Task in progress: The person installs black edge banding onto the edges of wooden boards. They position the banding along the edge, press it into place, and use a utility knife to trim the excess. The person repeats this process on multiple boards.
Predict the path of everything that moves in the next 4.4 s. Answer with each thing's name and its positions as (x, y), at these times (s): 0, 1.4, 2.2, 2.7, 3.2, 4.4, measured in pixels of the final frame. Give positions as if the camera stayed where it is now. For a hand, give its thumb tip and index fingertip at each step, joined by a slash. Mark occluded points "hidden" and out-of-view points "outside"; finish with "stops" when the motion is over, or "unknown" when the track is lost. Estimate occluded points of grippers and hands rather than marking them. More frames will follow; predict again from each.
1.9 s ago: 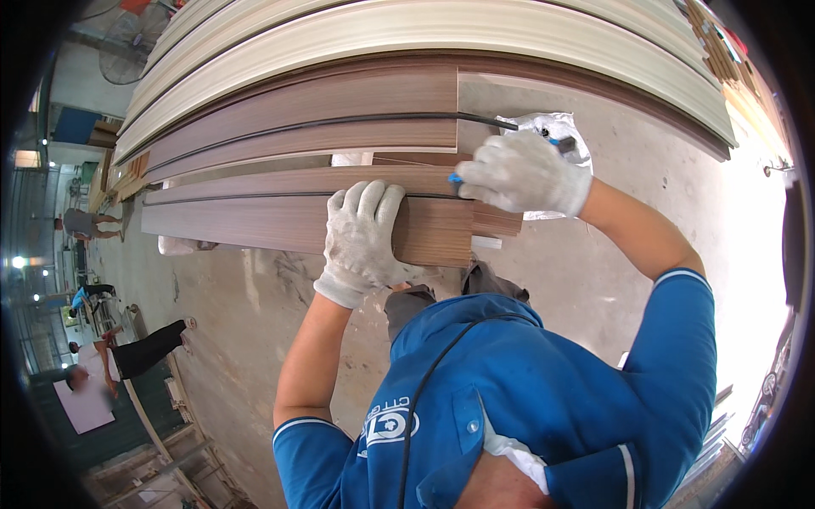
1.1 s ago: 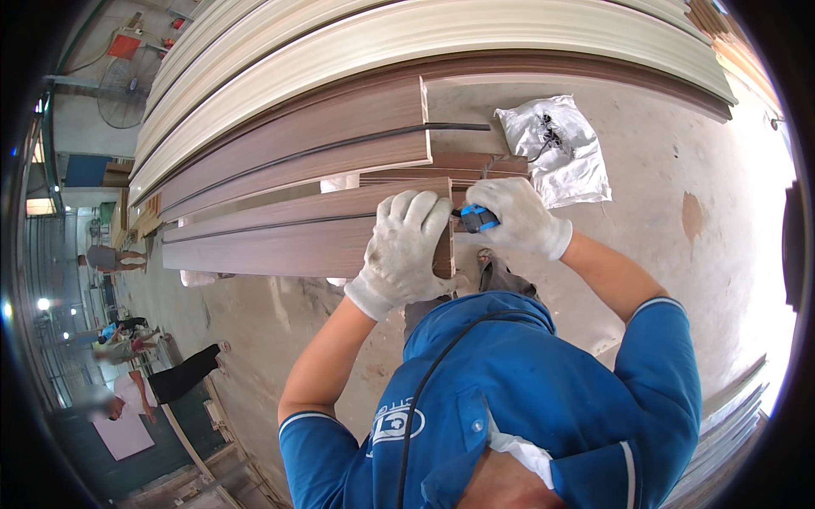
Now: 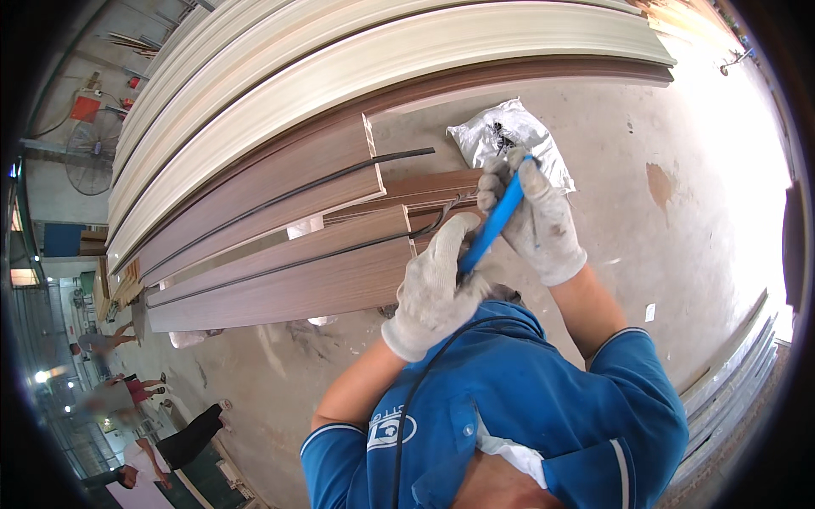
blue utility knife: (494, 223) (522, 224) (524, 171) (492, 26) (504, 25) (504, 25)
long black edge banding strip: hidden (497, 269) (516, 246) (587, 220) (487, 363) (561, 377)
left hand: (497, 272)/(473, 226) (486, 249)/(500, 253) (539, 297)/(530, 308) (506, 478)/(511, 415) unknown
right hand: (535, 162)/(508, 162) (548, 239)/(544, 223) (548, 178)/(544, 166) (510, 39)/(494, 3) (552, 212)/(551, 206) (588, 108)/(580, 106)

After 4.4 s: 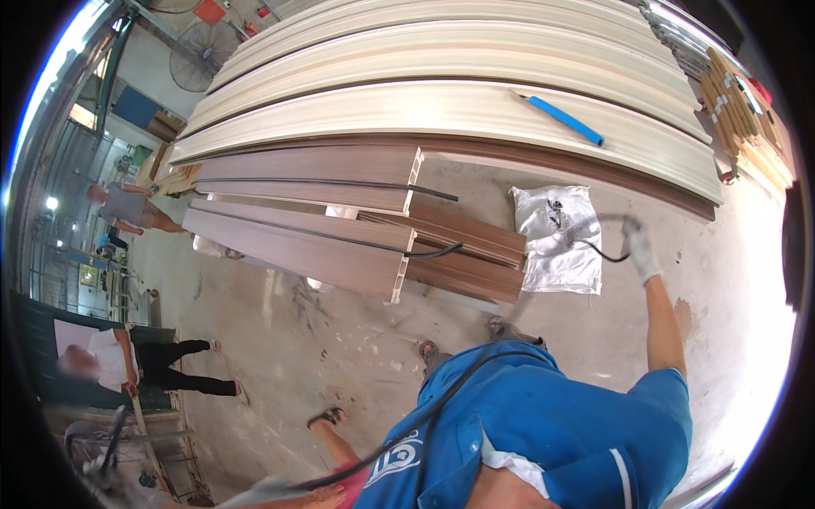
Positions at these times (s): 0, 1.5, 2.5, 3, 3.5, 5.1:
brown board with black strip: (299, 244) (299, 244) (299, 244) (299, 244) (299, 244) (331, 235)
long black edge banding strip: (439, 401) (452, 199) (565, 160) (588, 156) (564, 172) (568, 215)
left hand: (97, 454)/(100, 441) (241, 190)/(243, 190) (298, 211)/(294, 196) (363, 243)/(363, 222) (341, 235)/(340, 221) (334, 227)/(329, 212)
right hand: (624, 219)/(620, 214) (738, 111)/(727, 105) unknown

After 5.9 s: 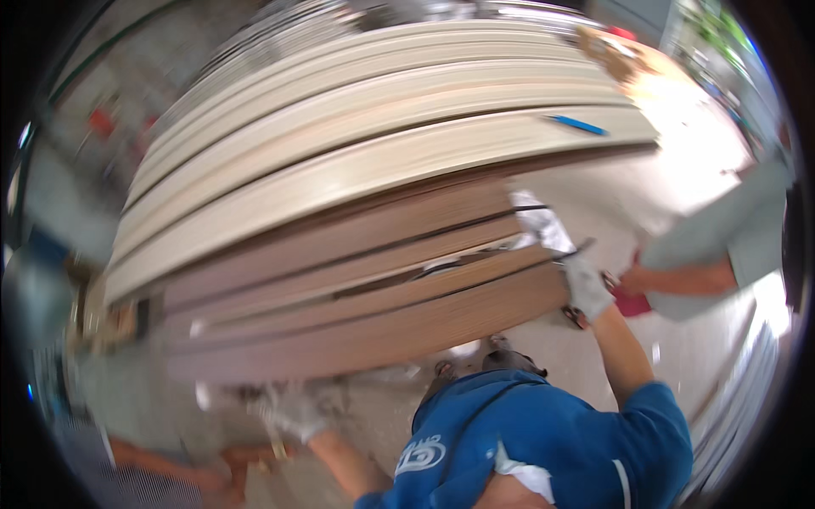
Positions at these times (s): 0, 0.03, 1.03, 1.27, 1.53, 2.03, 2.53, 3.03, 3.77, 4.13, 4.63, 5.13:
brown board with black strip: (376, 324) (371, 329) (300, 257) (304, 252) (342, 244) (384, 262) (397, 249) (388, 253) (362, 265) (332, 275) (309, 280) (350, 291)
brown board with black strip: (344, 252) (344, 252) (344, 252) (344, 252) (344, 252) hidden hidden hidden (372, 292) (358, 309) (347, 303) hidden
left hand: (253, 408)/(263, 375) (258, 397)/(267, 371) (252, 279)/(266, 288) (254, 275)/(270, 269) (257, 271)/(266, 266) (255, 294)/(263, 283) (223, 321)/(228, 308) (222, 305)/(232, 292) (215, 316)/(227, 311) (222, 324)/(222, 329) (269, 249)/(262, 262) (207, 316)/(197, 316)
right hand: (554, 275)/(551, 260) (553, 274)/(550, 257) (515, 172)/(522, 161) (508, 164)/(519, 159) (525, 158)/(542, 147) (506, 209)/(523, 186) (529, 200)/(526, 172) (516, 178)/(499, 172) (508, 185)/(503, 184) (529, 205)/(523, 201) (536, 194)/(528, 191) (544, 208)/(541, 199)

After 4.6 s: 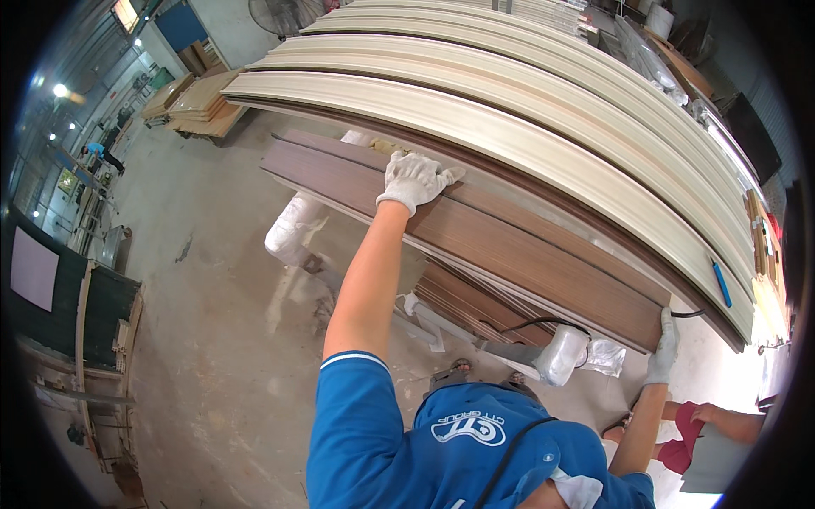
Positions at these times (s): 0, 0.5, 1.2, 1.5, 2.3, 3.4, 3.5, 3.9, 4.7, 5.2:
brown board with black strip: (478, 229) (487, 257) (502, 253) (520, 269) (669, 362) (616, 375) (612, 351) (578, 304) (552, 275) (528, 257)
left hand: (461, 174)/(436, 176) (357, 181)/(339, 172) (349, 194)/(356, 190) (341, 206)/(347, 199) (665, 452)/(671, 442) (610, 348)/(609, 349) (603, 334)/(602, 335) (562, 290)/(564, 291) (538, 292)/(539, 283) (528, 317)/(518, 310)
right hand: (668, 312)/(661, 304) (662, 326)/(662, 316) (659, 305)/(650, 295) (666, 325)/(663, 311) outside (656, 483)/(645, 483) (665, 441)/(657, 442) (634, 346)/(630, 347) (599, 289)/(601, 292) (567, 266)/(570, 266)

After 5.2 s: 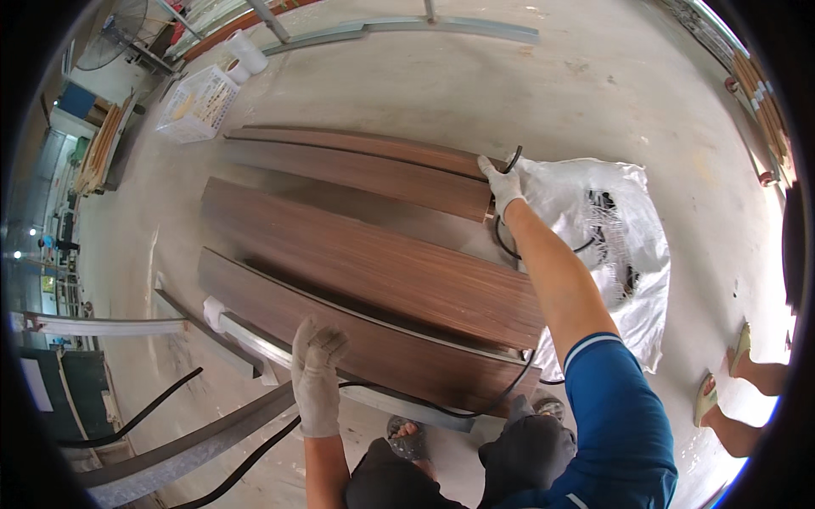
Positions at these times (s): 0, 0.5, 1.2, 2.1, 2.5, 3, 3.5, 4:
brown board with black strip: (369, 168) (368, 176) (352, 167) (347, 159) (351, 155) (361, 155) (368, 147) (368, 147)
brown board with black strip: hidden hidden hidden (346, 180) (349, 177) (358, 177) (370, 187) (370, 187)
stack of brown boards: (369, 261) (369, 261) (369, 261) (369, 261) (369, 261) (369, 261) (369, 261) (377, 280)
left hand: (312, 345)/(312, 318) (324, 330)/(328, 314) (363, 326)/(338, 307) (367, 333)/(339, 313) (369, 336)/(341, 314) (367, 335)/(342, 314) (359, 307)/(348, 293) (351, 299)/(351, 287)
right hand: (481, 157)/(495, 156) (552, 150)/(559, 137) (455, 230)/(442, 169) (470, 204)/(451, 149) (470, 200)/(451, 147) (488, 206)/(472, 150) (569, 285)/(576, 281) (548, 296)/(544, 287)

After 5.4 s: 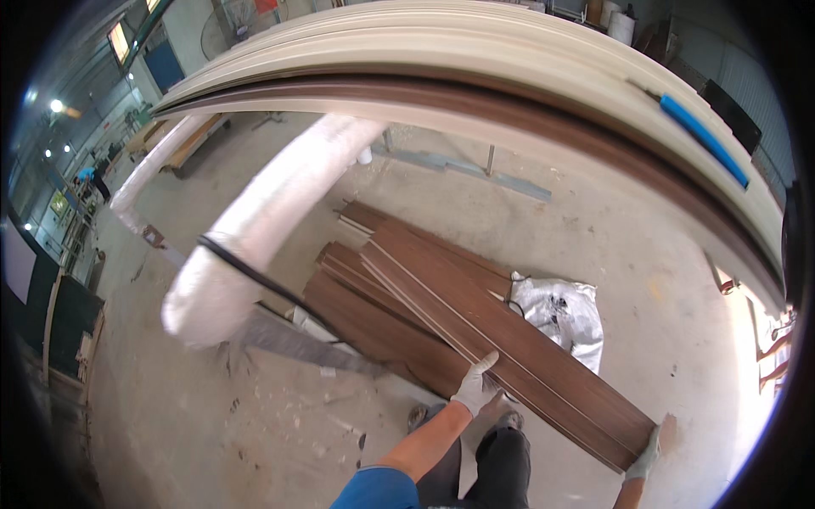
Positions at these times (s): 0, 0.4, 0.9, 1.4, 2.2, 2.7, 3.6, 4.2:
long black edge banding strip: (255, 274) (255, 274) (255, 274) (255, 274) (255, 274) (167, 321) (123, 128) (129, 140)
stack of brown boards: (503, 344) (578, 448) (548, 374) (295, 167) (272, 209) (348, 242) stops
left hand: (490, 353)/(487, 344) (570, 491)/(574, 478) outside/(463, 508) (149, 146)/(159, 149) (192, 232)/(212, 218) (128, 332)/(149, 325) (96, 171)/(102, 168) (134, 149)/(137, 142)

